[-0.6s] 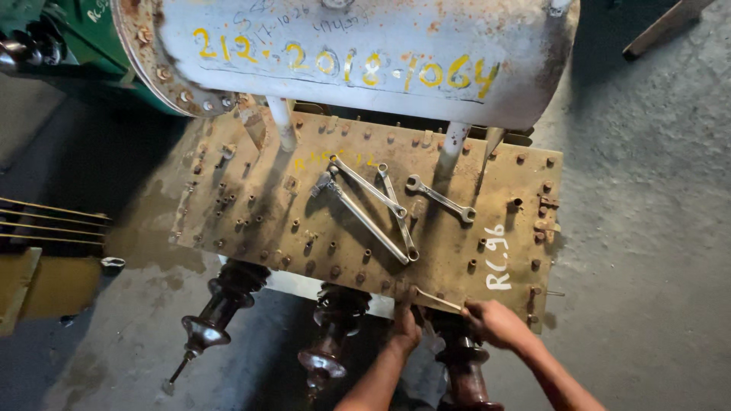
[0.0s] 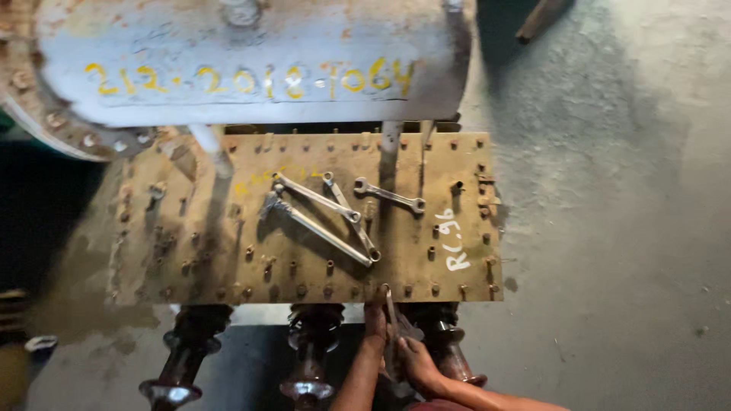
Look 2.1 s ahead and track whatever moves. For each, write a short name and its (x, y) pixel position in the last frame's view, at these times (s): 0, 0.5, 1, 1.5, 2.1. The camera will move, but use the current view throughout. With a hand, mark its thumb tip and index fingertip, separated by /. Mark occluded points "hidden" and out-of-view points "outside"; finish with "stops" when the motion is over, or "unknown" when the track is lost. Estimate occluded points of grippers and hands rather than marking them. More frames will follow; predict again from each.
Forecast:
silver ring spanner: (393, 319) (388, 319) (414, 297) (412, 301) (411, 328)
dark open-ended spanner: (403, 323) (402, 321) hidden hidden (391, 336)
left hand: (383, 286)/(386, 287) (379, 282)/(390, 278) (385, 280)/(391, 278) (381, 287)/(387, 287) (378, 304)/(385, 299)
right hand: (394, 337)/(391, 350) (389, 336)/(383, 350) (431, 307)/(438, 315) (431, 307)/(437, 306) (418, 351)/(414, 355)

